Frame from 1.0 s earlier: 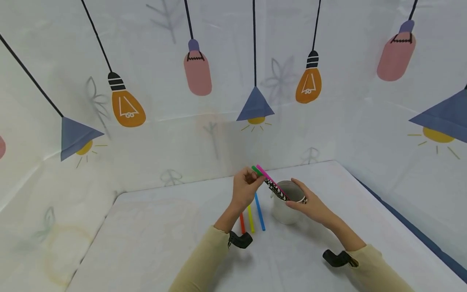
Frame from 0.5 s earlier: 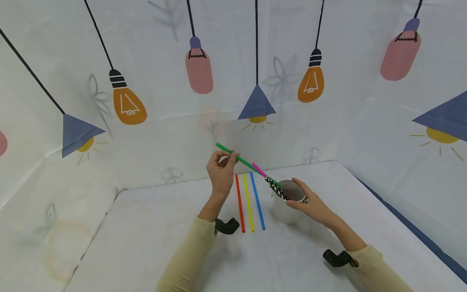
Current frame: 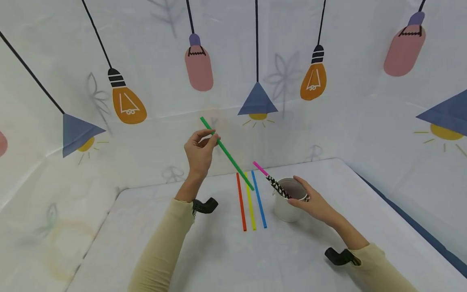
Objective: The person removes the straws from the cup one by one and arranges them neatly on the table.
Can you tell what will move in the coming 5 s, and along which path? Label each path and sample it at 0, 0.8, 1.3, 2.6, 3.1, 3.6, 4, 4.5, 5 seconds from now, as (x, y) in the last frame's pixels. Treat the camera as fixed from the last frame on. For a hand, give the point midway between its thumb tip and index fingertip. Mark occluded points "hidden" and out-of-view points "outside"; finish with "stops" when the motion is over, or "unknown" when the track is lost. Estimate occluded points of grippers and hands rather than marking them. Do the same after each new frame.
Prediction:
green straw: (227, 153) (234, 192) (240, 200) (238, 203) (239, 201) (239, 201) (235, 204) (233, 203) (231, 199)
left hand: (215, 133) (221, 162) (226, 176) (233, 185) (233, 187) (234, 187) (233, 187) stops

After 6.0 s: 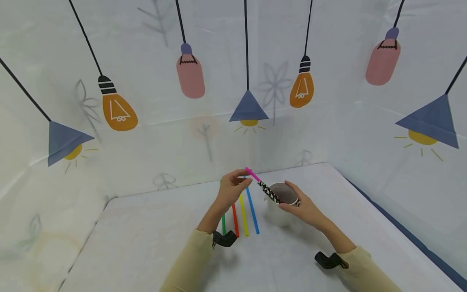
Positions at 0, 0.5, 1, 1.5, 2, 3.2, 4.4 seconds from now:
pink straw: (260, 182) (262, 185) (252, 173) (216, 152) (199, 174) (205, 207) (208, 208)
left hand: (252, 178) (259, 183) (241, 162) (201, 137) (190, 153) (205, 186) (210, 192)

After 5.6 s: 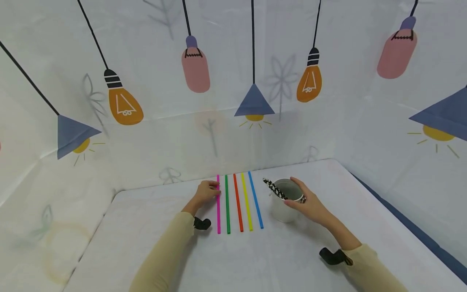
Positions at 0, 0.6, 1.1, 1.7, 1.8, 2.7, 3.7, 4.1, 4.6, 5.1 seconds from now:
plain black straw: hidden hidden hidden hidden hidden hidden (277, 192) (266, 184) (240, 173) (211, 183)
left hand: (220, 189) (220, 190) (218, 187) (226, 183) (232, 182) (268, 183) (270, 187) (256, 179) (232, 159) (211, 161)

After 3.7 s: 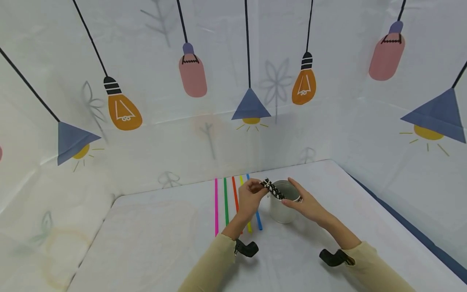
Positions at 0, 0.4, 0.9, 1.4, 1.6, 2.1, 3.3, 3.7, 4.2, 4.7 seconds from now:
plain black straw: (274, 193) (264, 186) (236, 172) (209, 183) (201, 186) (197, 190) (201, 197) (204, 197) stops
left hand: (268, 188) (254, 180) (229, 161) (209, 163) (203, 167) (200, 175) (202, 184) (206, 185) (208, 186) (210, 187)

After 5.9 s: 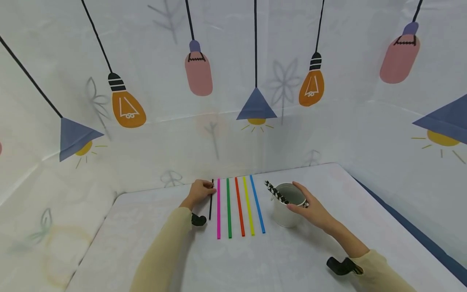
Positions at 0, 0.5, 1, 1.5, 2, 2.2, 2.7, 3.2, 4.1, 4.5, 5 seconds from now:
black straw with white pattern: hidden hidden hidden hidden hidden (278, 195) (280, 195) (279, 196) (233, 175) (210, 182) (191, 186)
left hand: (214, 189) (213, 188) (227, 181) (258, 190) (275, 199) (278, 199) (282, 196) (275, 193) (220, 162) (203, 163) (190, 170)

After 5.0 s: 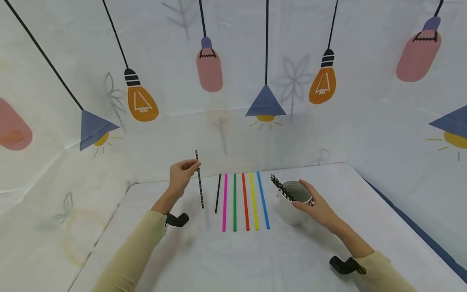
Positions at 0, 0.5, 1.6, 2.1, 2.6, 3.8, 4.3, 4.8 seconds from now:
black straw with white pattern: (199, 179) (200, 183) (208, 192) (210, 194) stops
left hand: (199, 164) (200, 170) (210, 181) (212, 183) (215, 184) (216, 185) (216, 184) (215, 178)

